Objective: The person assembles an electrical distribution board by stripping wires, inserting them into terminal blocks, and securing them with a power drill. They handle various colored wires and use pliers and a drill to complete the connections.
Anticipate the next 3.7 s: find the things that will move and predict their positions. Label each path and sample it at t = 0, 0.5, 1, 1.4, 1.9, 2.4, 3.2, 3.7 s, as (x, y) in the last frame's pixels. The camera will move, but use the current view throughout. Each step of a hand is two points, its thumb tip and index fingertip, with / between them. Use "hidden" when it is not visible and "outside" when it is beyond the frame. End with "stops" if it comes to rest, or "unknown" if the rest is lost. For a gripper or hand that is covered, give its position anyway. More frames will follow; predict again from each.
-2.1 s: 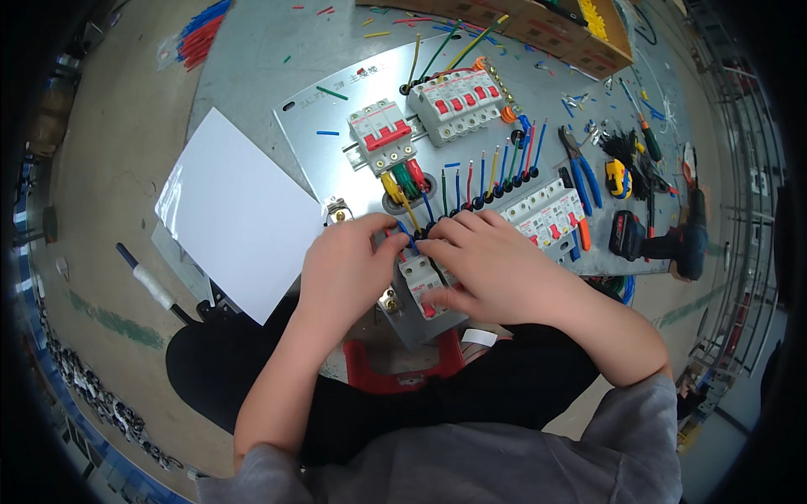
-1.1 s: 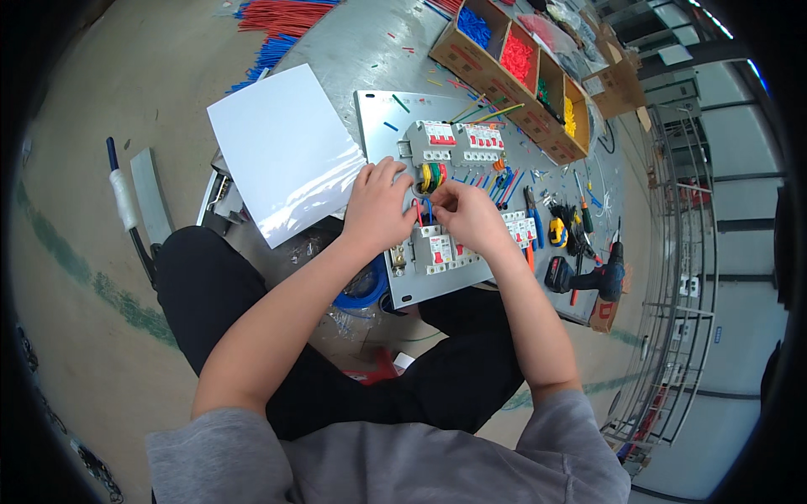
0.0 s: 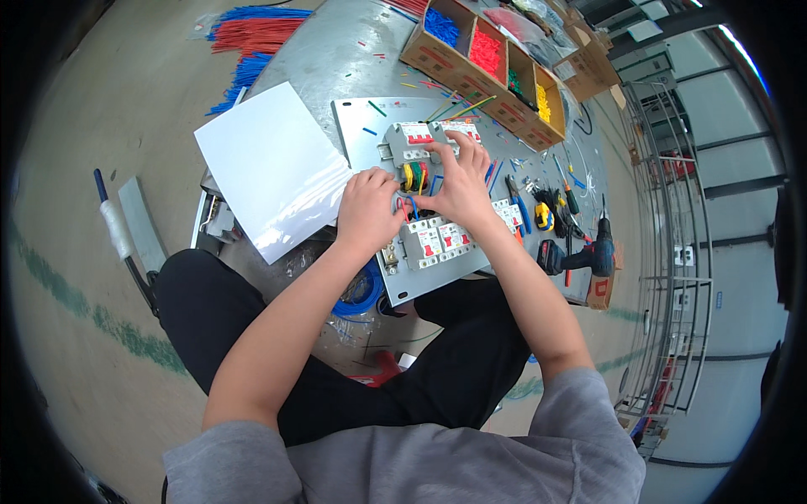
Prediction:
left hand: (405, 207)/(396, 188) (403, 210)/(393, 187) (391, 212)/(396, 198) (373, 209)/(389, 204) (378, 212)/(390, 206) (381, 202)/(393, 203) (399, 286)/(399, 233) (384, 234)/(379, 219)
right hand: (419, 199)/(430, 149) (414, 201)/(433, 150) (445, 192)/(446, 162) (406, 255)/(413, 229) (404, 221)/(420, 226) (402, 210)/(422, 212) (444, 258)/(435, 222) (437, 278)/(434, 221)

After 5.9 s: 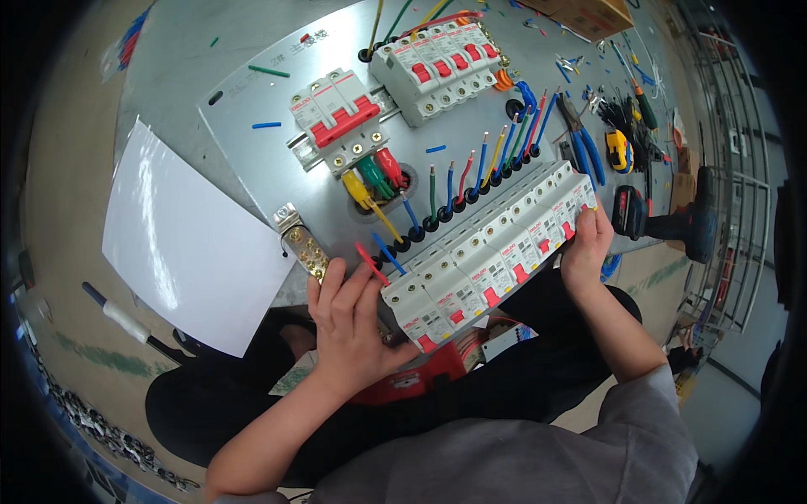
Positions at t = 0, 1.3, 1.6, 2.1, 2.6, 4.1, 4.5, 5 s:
short yellow wire: (386, 223) (385, 213) (386, 213) (391, 203) (407, 224) (410, 199) (415, 191) (417, 178)
left hand: (422, 332)/(376, 275) (360, 232)/(365, 211) (395, 233)/(380, 216) (402, 209)/(387, 209) (396, 208)/(385, 202) (390, 198)/(394, 195) (390, 181)/(395, 176) (382, 171)/(397, 169)
right hand: (583, 208)/(568, 178) (402, 199)/(395, 167) (384, 177)/(387, 169) (386, 175)/(390, 169) (428, 241)/(437, 234) (426, 205)/(426, 205) (435, 198)/(434, 197) (432, 178)/(435, 174)

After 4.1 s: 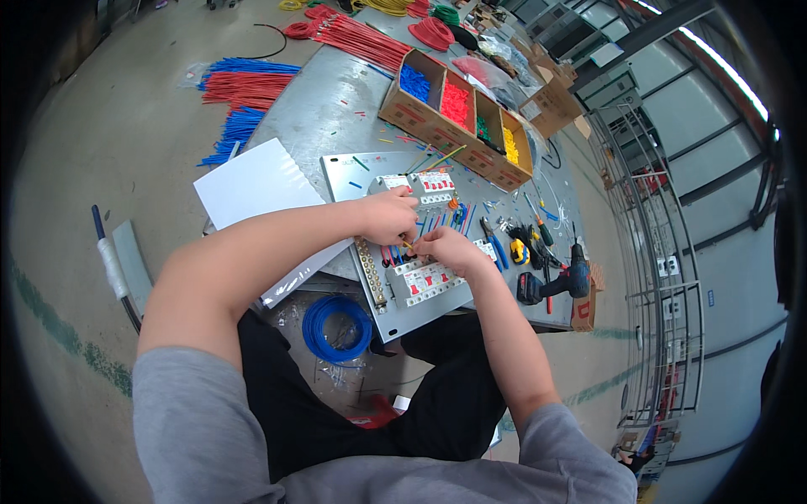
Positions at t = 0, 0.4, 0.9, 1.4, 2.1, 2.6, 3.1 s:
cordless power drill: (565, 282) (565, 282) (565, 282) (565, 282) (565, 282) (575, 277) (524, 258)
short yellow wire: (407, 244) (409, 245) (408, 243) (407, 241) (409, 264) stops
left hand: (397, 243)/(398, 244) (397, 238)/(399, 237) (394, 232)/(399, 235) (393, 232)/(402, 240) (406, 253)/(404, 256) stops
right hand: (413, 250)/(411, 254) (417, 249)/(415, 253) (413, 248)/(414, 249) (409, 249)/(410, 249) (561, 314)/(568, 311) (584, 275)/(580, 274) (547, 302)/(542, 278)

